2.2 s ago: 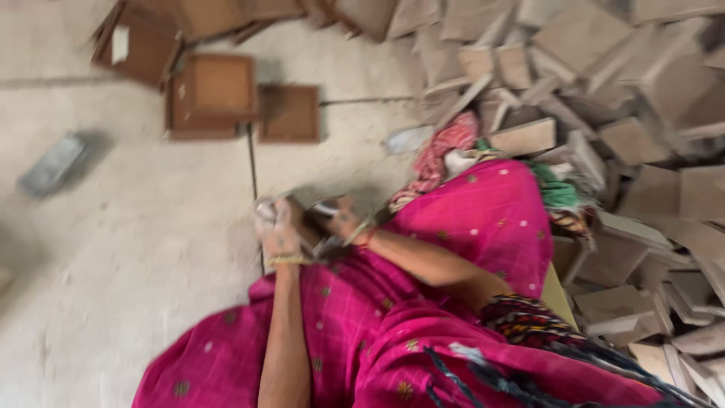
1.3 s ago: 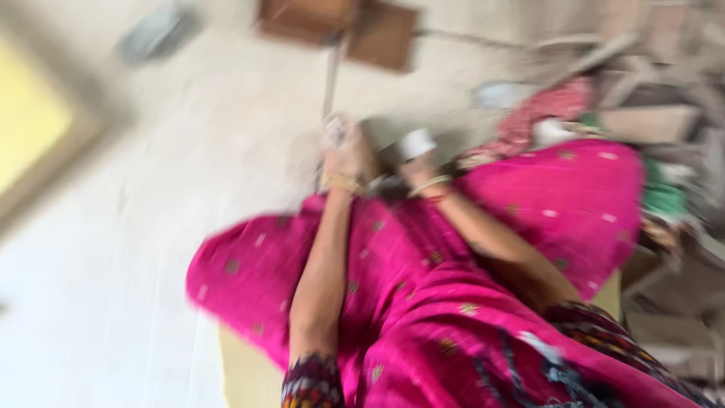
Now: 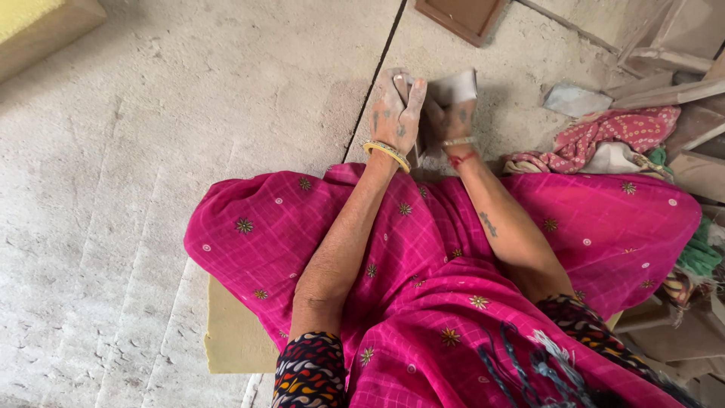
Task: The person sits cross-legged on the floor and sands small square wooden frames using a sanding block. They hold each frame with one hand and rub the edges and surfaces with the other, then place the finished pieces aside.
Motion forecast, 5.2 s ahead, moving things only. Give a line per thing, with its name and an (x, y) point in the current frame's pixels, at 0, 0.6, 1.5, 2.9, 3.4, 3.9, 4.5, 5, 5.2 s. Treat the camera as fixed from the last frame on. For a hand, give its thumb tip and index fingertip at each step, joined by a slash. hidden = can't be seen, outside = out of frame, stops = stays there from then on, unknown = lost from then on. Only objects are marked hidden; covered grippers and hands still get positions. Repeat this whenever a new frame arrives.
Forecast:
small square brown wooden frame: (415, 125) (413, 124) (416, 128) (402, 117) (396, 147) (389, 125) (398, 130) stops
folded grey-white sandpaper block: (455, 88) (454, 93) (456, 118) (464, 123) (463, 126) (450, 132) (447, 129) (434, 96) (439, 130)
left hand: (419, 82)/(401, 72) (415, 78)/(400, 68) (426, 83)/(409, 77) (396, 65)/(390, 65) (391, 105)/(358, 84) (379, 74)/(371, 74) (394, 81)/(391, 83) stops
right hand: (423, 95)/(429, 89) (424, 106)/(423, 93) (426, 122)/(419, 103) (425, 113)/(431, 108) (431, 118)/(432, 125) (418, 133)/(425, 134) (416, 140)/(416, 136) (409, 116)/(413, 111) (411, 125)/(415, 114)

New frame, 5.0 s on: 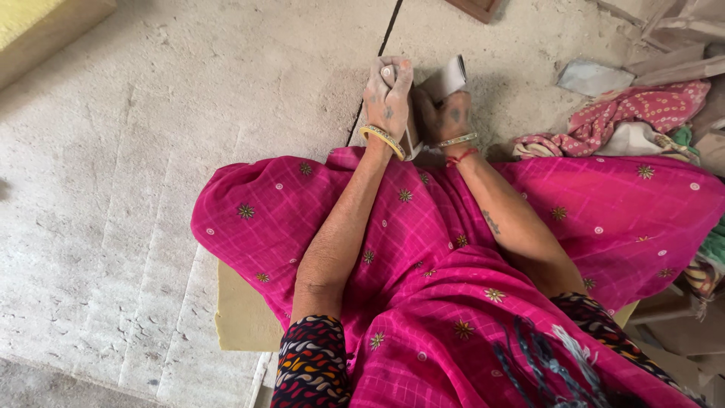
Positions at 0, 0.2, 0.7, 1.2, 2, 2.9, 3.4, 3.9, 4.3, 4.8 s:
small square brown wooden frame: (408, 116) (408, 115) (411, 116) (409, 112) (412, 111) (412, 111) (412, 109) (414, 112) (416, 110) (415, 98)
folded grey-white sandpaper block: (446, 79) (451, 115) (449, 95) (440, 63) (450, 96) (455, 97) (449, 80) (450, 71) (454, 92) (488, 110)
left hand: (406, 63)/(401, 67) (406, 63)/(402, 65) (408, 63)/(403, 70) (405, 60)/(399, 65) (408, 61)/(403, 66) (410, 58)/(403, 65) (405, 59)/(402, 64) (412, 58)/(407, 63) (420, 58)/(413, 62) (409, 54)/(408, 52)
right hand: (420, 101)/(424, 96) (421, 110)/(426, 99) (414, 85)/(423, 84) (410, 70)/(420, 77) (419, 95)/(419, 84) (428, 104)/(421, 90) (422, 90)/(429, 71) (423, 84)/(420, 69) (424, 94)/(421, 80) (448, 96)/(451, 93)

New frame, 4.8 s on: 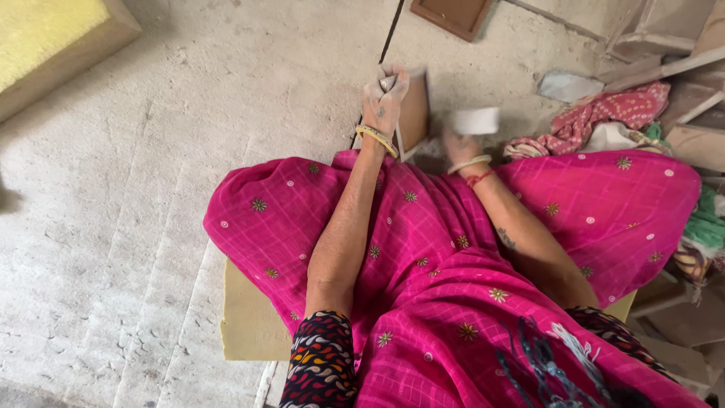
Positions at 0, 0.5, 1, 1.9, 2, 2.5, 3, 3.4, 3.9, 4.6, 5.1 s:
small square brown wooden frame: (410, 111) (405, 125) (405, 120) (411, 116) (411, 117) (409, 117) (413, 120) (410, 116) (410, 120) (387, 81) (408, 101)
folded grey-white sandpaper block: (475, 121) (474, 119) (443, 127) (447, 130) (446, 121) (439, 96) (448, 137) (434, 95) (442, 108) (473, 119) (459, 119)
left hand: (403, 73)/(402, 72) (397, 77)/(382, 66) (398, 75)/(390, 77) (409, 72)/(400, 72) (411, 71)/(401, 72) (405, 71)/(398, 73) (409, 74)/(402, 77) (409, 73)/(400, 75) (411, 69)/(401, 79) (388, 70)/(357, 50) (413, 81)/(390, 53)
right hand: (438, 110)/(441, 109) (437, 112)/(442, 124) (416, 122)/(410, 110) (421, 114)/(412, 96) (419, 108)/(414, 97) (411, 88)/(412, 80) (423, 128)/(420, 129) (419, 91)/(427, 86) (418, 115)/(417, 101) (436, 102)/(436, 124) (425, 113)/(424, 117)

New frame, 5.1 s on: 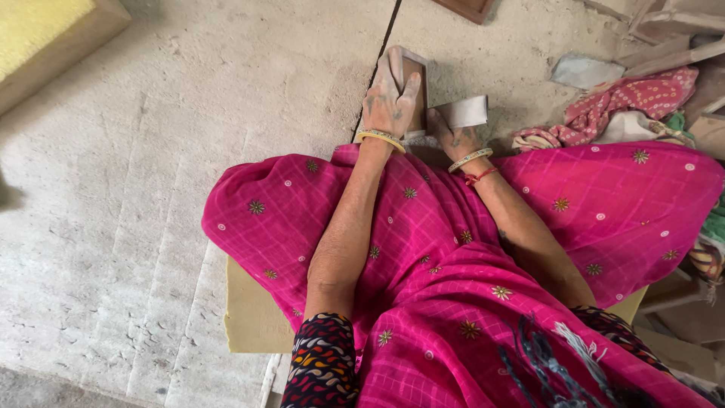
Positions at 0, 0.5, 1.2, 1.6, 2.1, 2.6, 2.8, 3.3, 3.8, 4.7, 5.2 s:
small square brown wooden frame: (411, 95) (414, 93) (414, 90) (414, 91) (419, 91) (417, 93) (411, 94) (393, 70) (405, 92) (409, 87) (431, 84)
folded grey-white sandpaper block: (464, 112) (447, 93) (447, 100) (443, 79) (445, 93) (449, 103) (447, 70) (487, 114) (454, 103) (435, 61) (499, 86)
left hand: (417, 74)/(393, 44) (418, 77)/(396, 49) (417, 74)/(396, 48) (415, 72)/(391, 46) (421, 75)/(399, 48) (414, 74)/(398, 60) (409, 68)/(390, 55) (400, 81)/(366, 54) (403, 60)/(385, 50) (408, 64)/(388, 51) (415, 87)/(415, 73)
right hand: (429, 107)/(428, 110) (432, 85)/(431, 82) (424, 88)/(422, 81) (427, 89)/(423, 68) (428, 88)/(433, 68) (430, 109)/(424, 90) (432, 84)/(425, 65) (451, 113)/(459, 127) (433, 119)/(433, 116) (421, 71)/(431, 80) (469, 106)/(467, 113)

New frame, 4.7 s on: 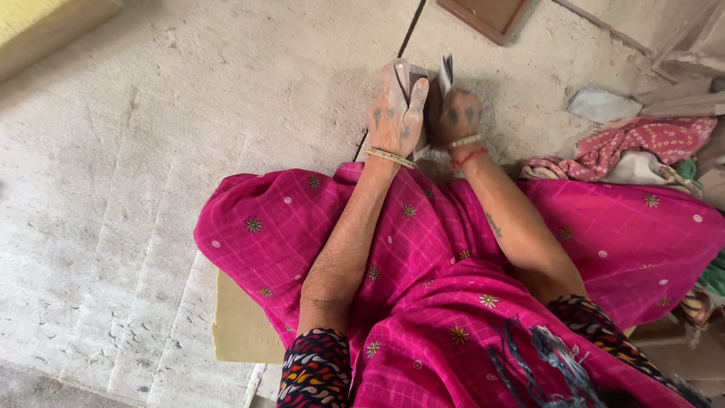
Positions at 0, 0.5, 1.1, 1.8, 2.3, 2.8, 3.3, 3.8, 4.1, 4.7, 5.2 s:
small square brown wooden frame: (418, 104) (441, 103) (430, 116) (421, 115) (427, 113) (436, 99) (437, 88) (440, 101) (434, 116) (426, 131) (431, 108)
folded grey-white sandpaper block: (446, 75) (510, 108) (425, 109) (414, 110) (441, 110) (463, 95) (469, 72) (483, 82) (426, 113) (417, 127) (489, 106)
left hand: (419, 82)/(399, 64) (424, 104)/(425, 89) (414, 121)/(412, 108) (402, 119)/(405, 105) (420, 123)/(419, 99) (432, 108)/(432, 89) (421, 98)/(418, 81) (426, 133)/(431, 89) (419, 122)/(423, 115) (422, 133)/(423, 121) (417, 119)/(416, 101)
right hand: (430, 84)/(440, 94) (477, 126)/(474, 131) (440, 121)/(451, 74) (412, 133)/(434, 79) (427, 129)/(444, 72) (447, 106)/(465, 55) (457, 98)/(466, 64) (473, 93)/(480, 53) (415, 127)/(436, 75) (423, 144)/(442, 85) (493, 119)/(504, 89)

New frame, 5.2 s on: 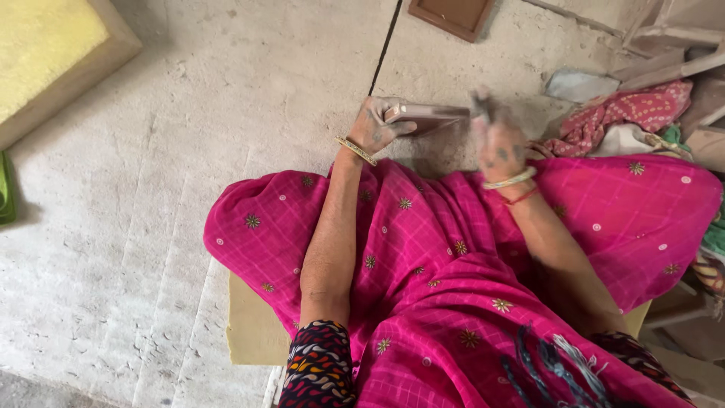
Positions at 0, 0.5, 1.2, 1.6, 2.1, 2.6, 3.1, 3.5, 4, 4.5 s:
small square brown wooden frame: (426, 118) (428, 137) (417, 117) (412, 110) (381, 95) (400, 107) (406, 111) (408, 105) (416, 107) (420, 109)
folded grey-white sandpaper block: (479, 110) (386, 131) (433, 106) (464, 113) (473, 107) (458, 94) (415, 95) (423, 81) (425, 73) (449, 68)
left hand: (414, 128)/(412, 113) (420, 134)/(417, 114) (410, 130)/(417, 109) (403, 117)/(404, 106) (356, 82)/(349, 49) (391, 106)/(384, 92) (403, 118)/(403, 103) (406, 113)/(411, 79) (406, 121)/(407, 82) (411, 123)/(407, 85)
right hand: (484, 121)/(492, 93) (397, 134)/(411, 93) (427, 116)/(430, 80) (459, 121)/(464, 104) (471, 111)/(464, 112) (460, 116)/(464, 85) (417, 91)/(428, 72) (435, 66)/(438, 67) (440, 50)/(431, 60) (458, 49)/(448, 65)

